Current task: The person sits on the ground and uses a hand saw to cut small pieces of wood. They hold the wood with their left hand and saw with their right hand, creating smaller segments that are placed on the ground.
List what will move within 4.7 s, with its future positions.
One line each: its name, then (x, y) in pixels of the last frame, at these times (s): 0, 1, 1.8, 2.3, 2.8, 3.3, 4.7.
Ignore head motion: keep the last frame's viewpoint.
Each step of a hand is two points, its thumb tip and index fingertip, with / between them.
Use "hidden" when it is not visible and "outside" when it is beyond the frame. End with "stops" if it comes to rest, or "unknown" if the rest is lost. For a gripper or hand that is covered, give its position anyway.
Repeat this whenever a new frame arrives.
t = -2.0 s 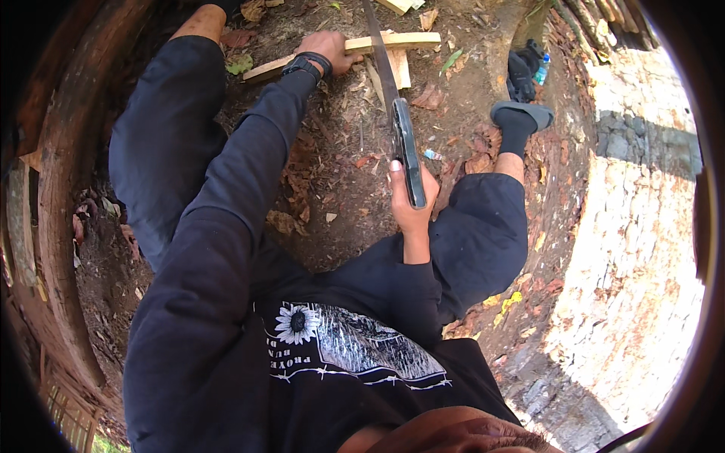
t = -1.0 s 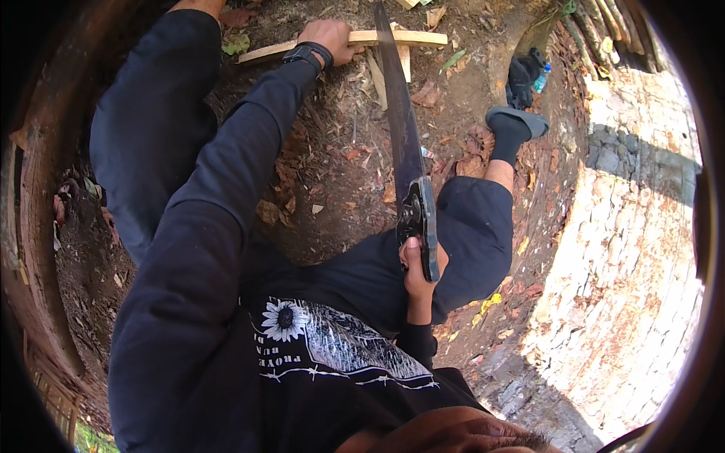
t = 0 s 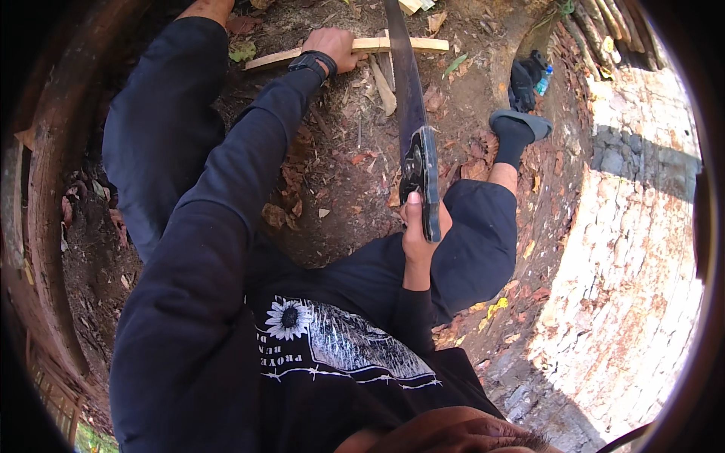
hand saw with black handle: (415, 130) (401, 143) (402, 135) (407, 162) (403, 148) (397, 98) (392, 114)
right hand: (411, 194)/(409, 195) (400, 203)/(397, 202) (401, 189)/(400, 196) (406, 224)/(406, 219) (401, 213)/(403, 209) (392, 151)/(392, 157) (385, 181)/(384, 187)

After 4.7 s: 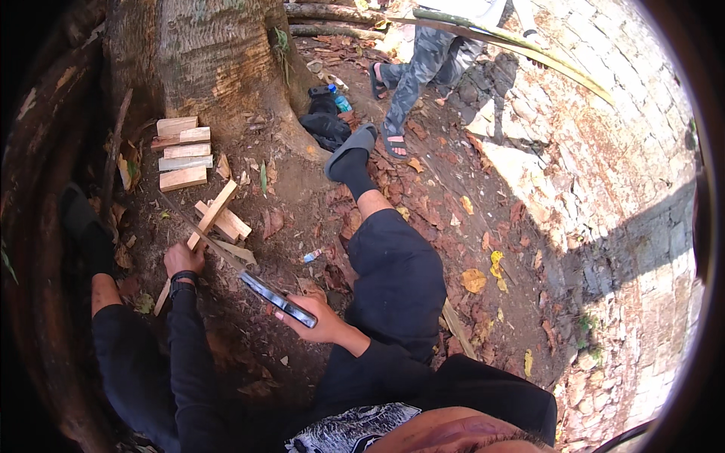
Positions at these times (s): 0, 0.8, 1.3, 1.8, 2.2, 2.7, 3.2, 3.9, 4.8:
hand saw with black handle: (242, 272) (244, 279) (244, 281) (244, 278) (244, 278) (241, 278) (262, 283) (267, 277) (246, 262)
right hand: (280, 314)/(286, 316) (282, 327)/(293, 329) (282, 328)/(294, 331) (281, 328)/(292, 330) (281, 328)/(288, 328) (282, 327)/(293, 328) (297, 324)/(305, 325) (304, 316)/(305, 313) (284, 299)/(288, 298)

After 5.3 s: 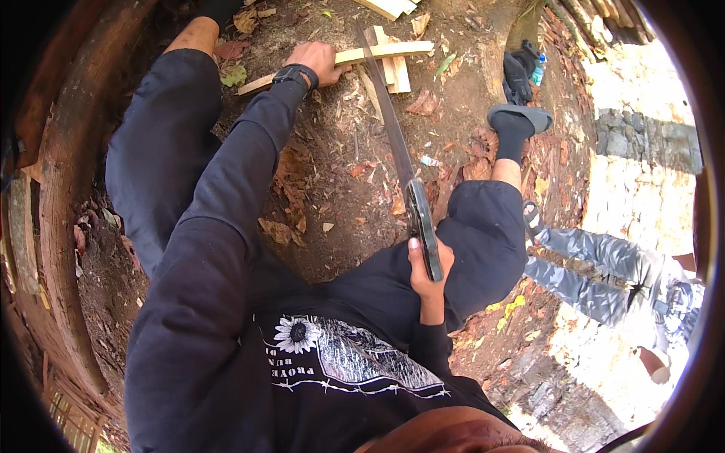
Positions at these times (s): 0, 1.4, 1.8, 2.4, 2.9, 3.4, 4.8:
hand saw with black handle: (404, 170) (384, 89) (401, 166) (399, 173) (383, 98) (393, 111) (396, 168)
left hand: (349, 69)/(322, 67) (353, 73)/(325, 70) (351, 73)/(324, 71) (351, 74)/(326, 70) (350, 73)/(326, 68) (351, 73)/(326, 69) (352, 76)/(331, 52)
right hand: (412, 234)/(411, 234) (384, 155)/(385, 157) (407, 235)/(408, 230) (404, 242)/(404, 241) (382, 163)/(384, 173) (400, 174)/(401, 184) (404, 242)/(407, 246)

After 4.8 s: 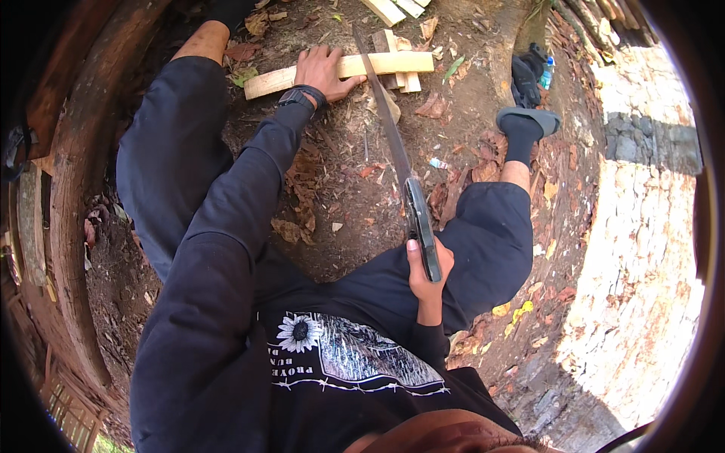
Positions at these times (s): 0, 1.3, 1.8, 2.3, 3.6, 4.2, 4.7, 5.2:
hand saw with black handle: (403, 168) (544, 158) (526, 153) (493, 153) (439, 200) (401, 111) (397, 113) (394, 112)
long pale wooden strip: (339, 68) (339, 71) (350, 73) (347, 60) stops
left hand: (360, 79)/(339, 55) (472, 131)/(478, 124) (344, 74)/(350, 46) (339, 72)/(343, 49) (355, 60)/(348, 44) (351, 42)/(337, 59) stops
right hand: (410, 241)/(414, 245) (524, 219)/(512, 236) (509, 216)/(505, 223) (483, 214)/(478, 219) (426, 271)/(423, 279) (399, 170)/(398, 172) (395, 172)/(392, 170) (391, 171)/(390, 171)

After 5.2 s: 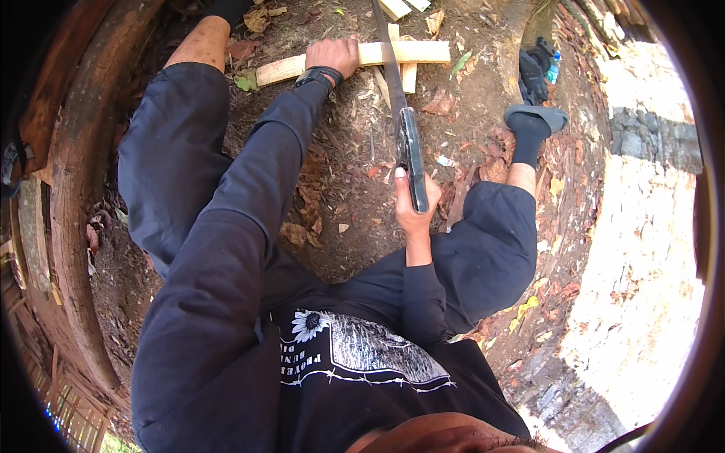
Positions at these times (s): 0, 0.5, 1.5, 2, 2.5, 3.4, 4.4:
hand saw with black handle: (402, 111) (406, 175) (400, 102) (405, 147) (404, 172) (400, 101) (402, 173)
right hand: (399, 172)/(398, 172) (402, 236)/(404, 240) (397, 158)/(398, 170) (401, 207)/(403, 210) (401, 238)/(404, 240) (398, 160)/(401, 170) (396, 231)/(398, 236)

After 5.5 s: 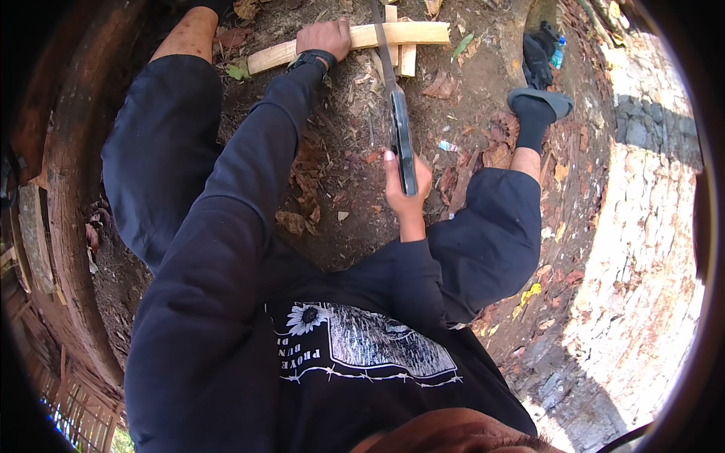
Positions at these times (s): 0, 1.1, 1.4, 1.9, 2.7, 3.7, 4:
hand saw with black handle: (394, 96) (392, 75) (403, 160) (389, 97) (403, 180) (388, 82) (404, 175)
right hand: (389, 159)/(392, 165) (390, 130)/(392, 139) (400, 218)/(403, 225) (383, 159)/(386, 164) (398, 241)/(400, 241) (383, 141)/(385, 150) (401, 235)/(403, 237)

